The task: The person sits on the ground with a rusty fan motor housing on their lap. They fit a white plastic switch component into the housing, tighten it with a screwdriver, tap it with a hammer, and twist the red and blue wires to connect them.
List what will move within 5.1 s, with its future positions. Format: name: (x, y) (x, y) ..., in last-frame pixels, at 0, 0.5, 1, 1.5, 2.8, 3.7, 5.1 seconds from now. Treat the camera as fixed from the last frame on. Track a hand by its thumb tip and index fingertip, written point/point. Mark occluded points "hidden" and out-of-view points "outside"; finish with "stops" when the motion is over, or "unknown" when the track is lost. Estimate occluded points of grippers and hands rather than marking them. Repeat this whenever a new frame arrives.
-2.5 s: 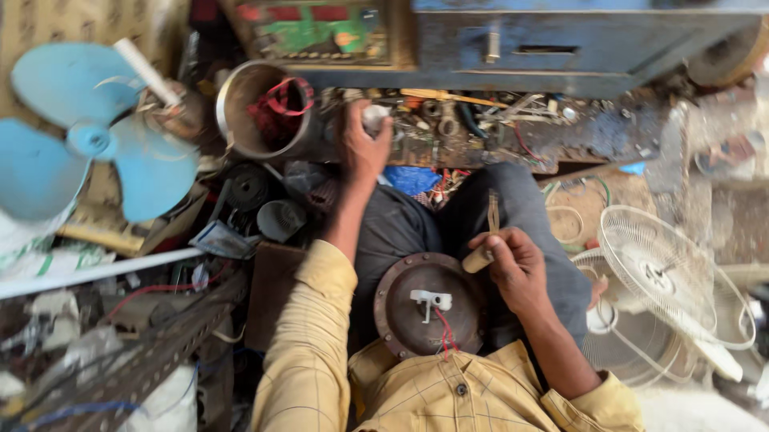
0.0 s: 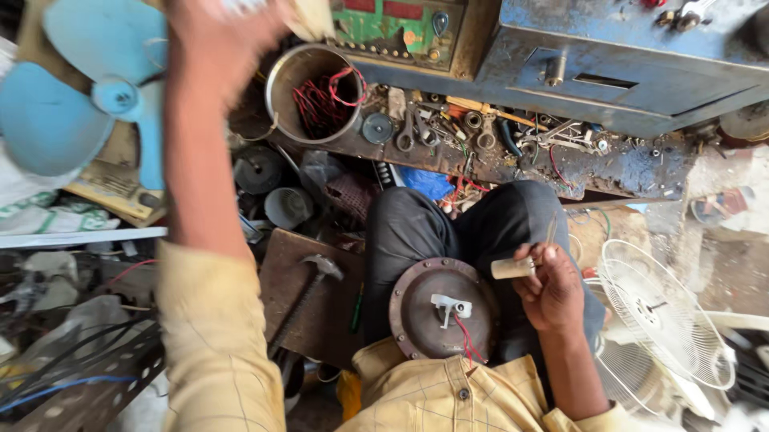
white round plastic knob: hidden (482, 261) (461, 265) (442, 269) (514, 316) (510, 279) (214, 151)
cream plastic fan gearbox: hidden (510, 283) (502, 281) (520, 259) (507, 281) (502, 257) (241, 143)
cream cylindrical capacitor with wires: (513, 268) (475, 296) (485, 295) (496, 293) hidden (478, 304) (492, 282)
right hand: (548, 251)/(537, 255) (548, 250)/(476, 252) (496, 323)/(482, 258) (538, 307)/(506, 238) (556, 311)/(484, 265) (536, 266)/(477, 264) (564, 252)/(503, 256)

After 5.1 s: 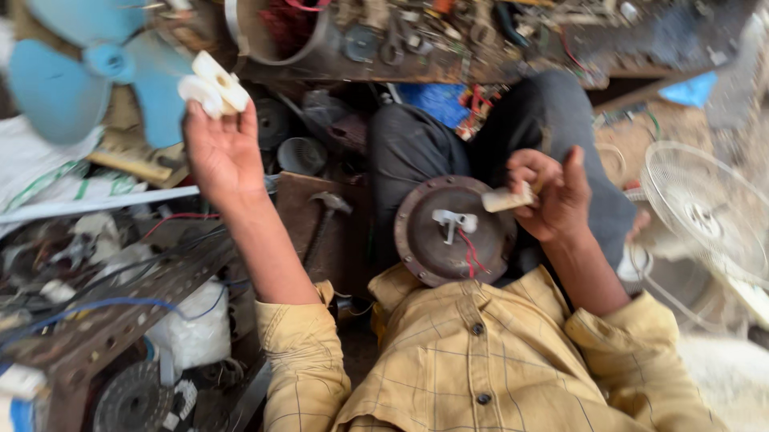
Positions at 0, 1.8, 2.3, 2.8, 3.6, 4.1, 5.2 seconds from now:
cream cylindrical capacitor with wires: (507, 198) (531, 172) (493, 214) (483, 215) (467, 217) (465, 216) hidden
right hand: (585, 152)/(517, 168) (595, 126)/(547, 138) (538, 179)/(508, 189) (481, 217)/(471, 220) (477, 206)/(479, 191) (481, 207)/(484, 201) (485, 208)/(488, 202)

